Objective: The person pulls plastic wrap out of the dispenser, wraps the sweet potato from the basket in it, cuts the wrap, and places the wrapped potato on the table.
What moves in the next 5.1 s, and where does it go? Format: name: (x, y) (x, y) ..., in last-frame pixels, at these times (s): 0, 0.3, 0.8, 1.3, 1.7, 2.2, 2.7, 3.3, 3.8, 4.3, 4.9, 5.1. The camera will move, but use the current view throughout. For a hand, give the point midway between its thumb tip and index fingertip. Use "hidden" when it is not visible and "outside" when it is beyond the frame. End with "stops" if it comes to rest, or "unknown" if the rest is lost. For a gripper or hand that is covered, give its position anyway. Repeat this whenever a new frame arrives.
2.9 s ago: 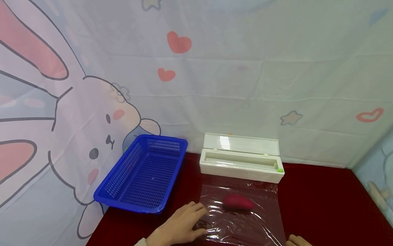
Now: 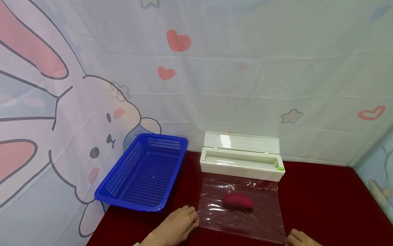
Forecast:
clear plastic wrap sheet: (241, 208) (240, 206) (241, 204) (241, 203) (241, 201) (241, 198) stops
left hand: (196, 218) (196, 215) (197, 210) (198, 206) (198, 203) (198, 197) (198, 191) (199, 184) (199, 179) stops

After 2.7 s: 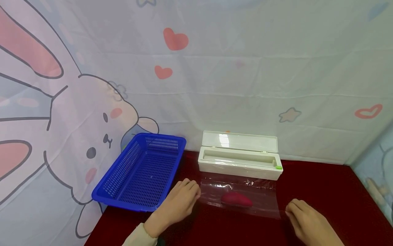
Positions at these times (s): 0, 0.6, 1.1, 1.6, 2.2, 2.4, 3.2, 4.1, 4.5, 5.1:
left hand: (196, 190) (197, 183) (198, 178) (199, 176) (199, 177) (199, 177) (199, 183) (199, 185) (199, 186) (200, 189)
right hand: (279, 209) (280, 202) (277, 193) (274, 189) (271, 188) (270, 188) (267, 195) (267, 199) stops

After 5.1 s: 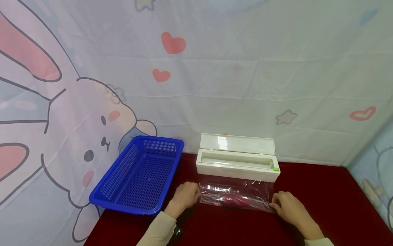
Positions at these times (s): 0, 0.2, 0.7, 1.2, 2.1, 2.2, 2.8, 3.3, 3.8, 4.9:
left hand: (198, 191) (198, 191) (198, 187) (198, 183) (214, 175) (215, 175) (224, 170) (231, 169) (237, 167) (248, 164)
right hand: (266, 200) (266, 201) (267, 199) (267, 196) (268, 179) (268, 178) (268, 170) (268, 166) stops

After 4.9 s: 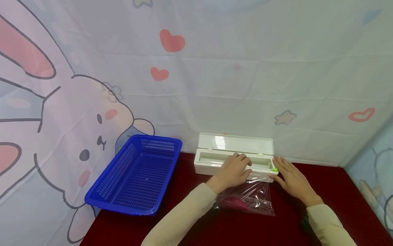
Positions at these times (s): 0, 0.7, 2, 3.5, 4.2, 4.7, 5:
green slide cutter: (274, 169) (274, 169) (274, 171) (269, 169) (264, 169) (261, 168) (259, 168)
left hand: (246, 165) (260, 166) (268, 167) (263, 166) (258, 166) (255, 165) (253, 165)

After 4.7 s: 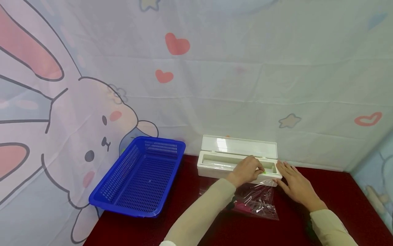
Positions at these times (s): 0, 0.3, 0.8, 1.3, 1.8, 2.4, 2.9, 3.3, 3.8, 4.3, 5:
green slide cutter: (264, 172) (262, 171) (260, 171) (253, 170) (252, 170) (248, 170) (238, 168) (238, 168) (232, 168) (221, 166) (216, 165)
left hand: (258, 168) (257, 168) (254, 168) (248, 167) (246, 167) (243, 166) (234, 165) (233, 165) (229, 164) (219, 163) (213, 163)

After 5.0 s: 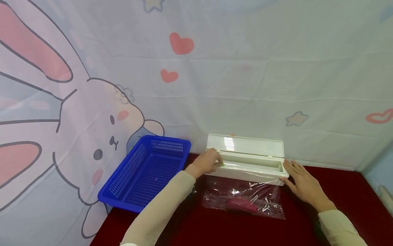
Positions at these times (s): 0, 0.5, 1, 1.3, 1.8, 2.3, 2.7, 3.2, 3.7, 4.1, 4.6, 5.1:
green slide cutter: (222, 164) (210, 163) (206, 161) (206, 161) (206, 160) (206, 161) hidden hidden hidden hidden hidden hidden
left hand: (219, 162) (208, 161) (199, 160) (199, 159) (199, 158) (199, 158) (205, 160) (210, 159) (214, 161) stops

